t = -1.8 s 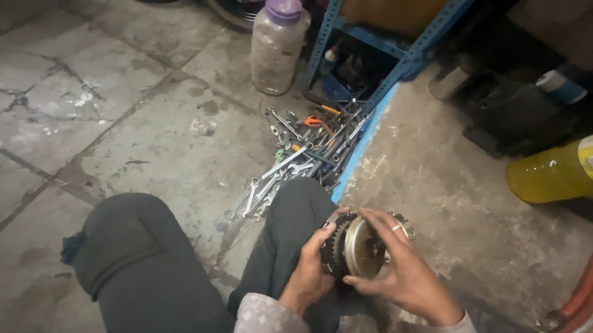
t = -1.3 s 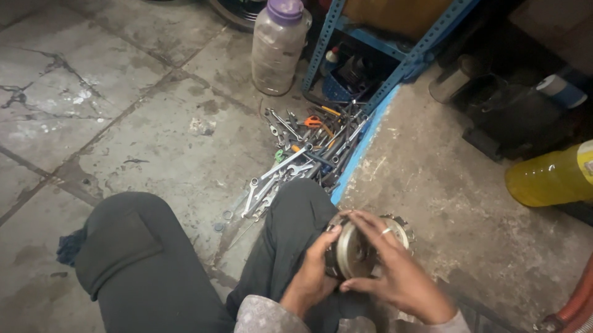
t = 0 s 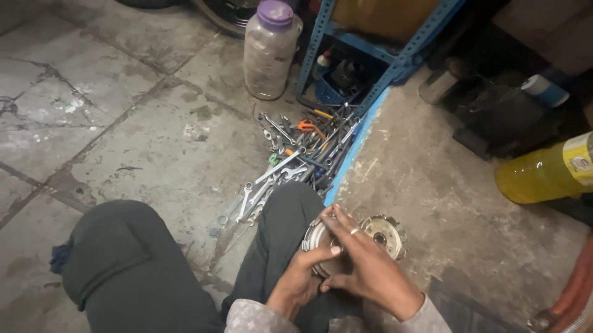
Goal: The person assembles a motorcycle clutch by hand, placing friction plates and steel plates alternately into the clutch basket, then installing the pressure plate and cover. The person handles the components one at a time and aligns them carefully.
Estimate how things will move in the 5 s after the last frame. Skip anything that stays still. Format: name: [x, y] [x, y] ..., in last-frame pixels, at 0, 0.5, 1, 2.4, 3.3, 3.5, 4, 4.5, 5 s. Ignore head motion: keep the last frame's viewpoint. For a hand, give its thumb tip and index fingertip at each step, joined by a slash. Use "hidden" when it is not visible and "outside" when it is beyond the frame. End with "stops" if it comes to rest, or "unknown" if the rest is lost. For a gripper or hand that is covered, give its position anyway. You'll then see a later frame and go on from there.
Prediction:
clutch hub with stacked plates: [320, 248] [334, 250] [335, 229] [322, 240] [326, 244] [327, 244] [314, 224] [309, 231] [316, 241]
round metal pressure plate: [330, 248] [341, 254] [339, 219] hidden hidden hidden hidden hidden hidden
left hand: [331, 252]/[337, 240] [332, 256]/[342, 213] [352, 250]/[306, 203] [325, 241]/[320, 231] [333, 242]/[326, 231] [334, 244]/[327, 232] [322, 242]/[291, 190] [334, 263]/[296, 193] [328, 280]/[301, 195]
right hand: [325, 290]/[325, 210] [365, 260]/[350, 249] [354, 252]/[364, 227] [329, 260]/[338, 234] [328, 264]/[342, 240] [327, 264]/[340, 240] [321, 259]/[336, 231] [315, 266]/[329, 242] [355, 275]/[362, 223]

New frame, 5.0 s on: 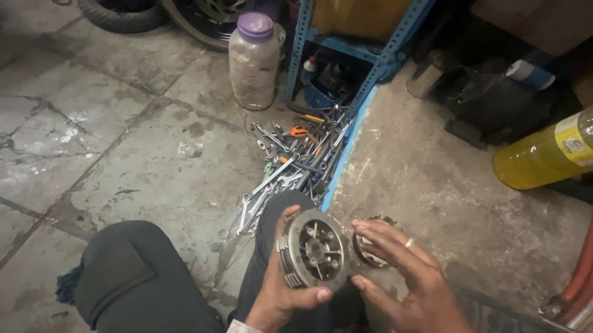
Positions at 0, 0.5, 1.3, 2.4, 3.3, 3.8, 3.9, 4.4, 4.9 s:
clutch hub with stacked plates: [313, 251] [327, 270] [331, 280] [400, 253] [369, 243] stops
left hand: [327, 291]/[296, 206] [329, 311]/[326, 220] [327, 325]/[339, 234] [293, 229]/[297, 227] [298, 230]/[299, 228] stops
right hand: [355, 282]/[356, 229] [359, 304]/[327, 268] [357, 314]/[336, 287] [409, 272]/[398, 237] [386, 255]/[373, 229] stops

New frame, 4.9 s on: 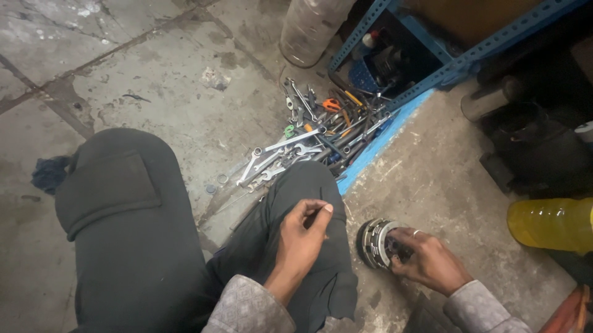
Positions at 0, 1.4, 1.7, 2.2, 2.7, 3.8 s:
clutch hub with stacked plates: [385, 244] [389, 241] [387, 241] [391, 241] [394, 247] [446, 251]
slotted clutch basket with gear: [372, 243] [375, 242] [373, 242] [377, 241] [380, 245] [421, 218]
left hand: [328, 208]/[327, 206] [385, 240]/[366, 228] [383, 239]/[368, 232] [384, 240]/[369, 227] [383, 244]/[367, 229] [431, 246]/[426, 195]
right hand: [396, 266]/[389, 231] [398, 266]/[392, 232] [393, 262]/[389, 233] [393, 260]/[394, 227] [426, 259]/[427, 248] [471, 282]/[501, 253]

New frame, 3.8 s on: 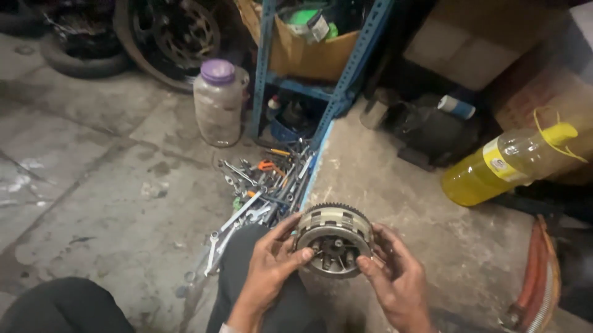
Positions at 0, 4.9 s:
clutch hub with stacked plates: [334, 249] [302, 250]
slotted clutch basket with gear: [335, 228] [307, 232]
left hand: [310, 253]/[302, 216] [278, 239]/[281, 206]
right hand: [362, 262]/[376, 229] [342, 244]/[331, 243]

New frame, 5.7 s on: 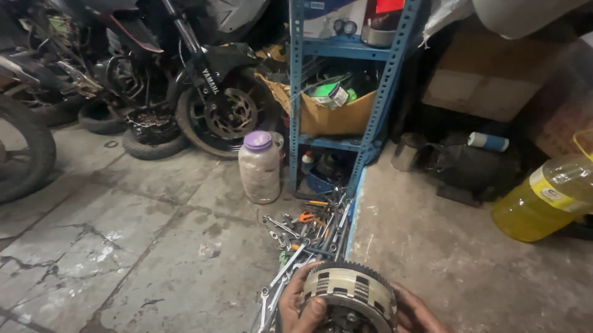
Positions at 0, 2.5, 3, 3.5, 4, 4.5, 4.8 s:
clutch hub with stacked plates: [346, 314] [363, 303] [366, 302] [354, 309] [352, 311] stops
slotted clutch basket with gear: [348, 291] [364, 290] [366, 290] [355, 296] [352, 299] stops
left hand: [320, 300]/[320, 265] [339, 275]/[343, 261] [341, 275]/[344, 261] [330, 279]/[333, 264] [332, 280]/[332, 264] [335, 285]/[331, 267] [329, 283]/[331, 267]

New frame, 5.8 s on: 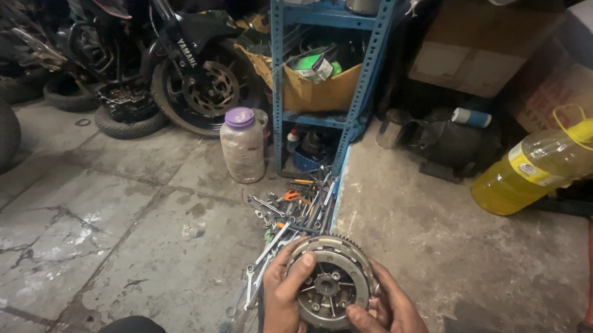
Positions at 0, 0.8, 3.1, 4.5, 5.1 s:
clutch hub with stacked plates: [327, 285] [328, 294] hidden [338, 269] [346, 263]
slotted clutch basket with gear: [329, 275] [331, 270] [285, 324] [337, 267] [343, 266]
left hand: [308, 256]/[313, 239] [304, 271]/[306, 241] outside/[278, 315] [254, 271]/[290, 219] [244, 266]/[298, 216]

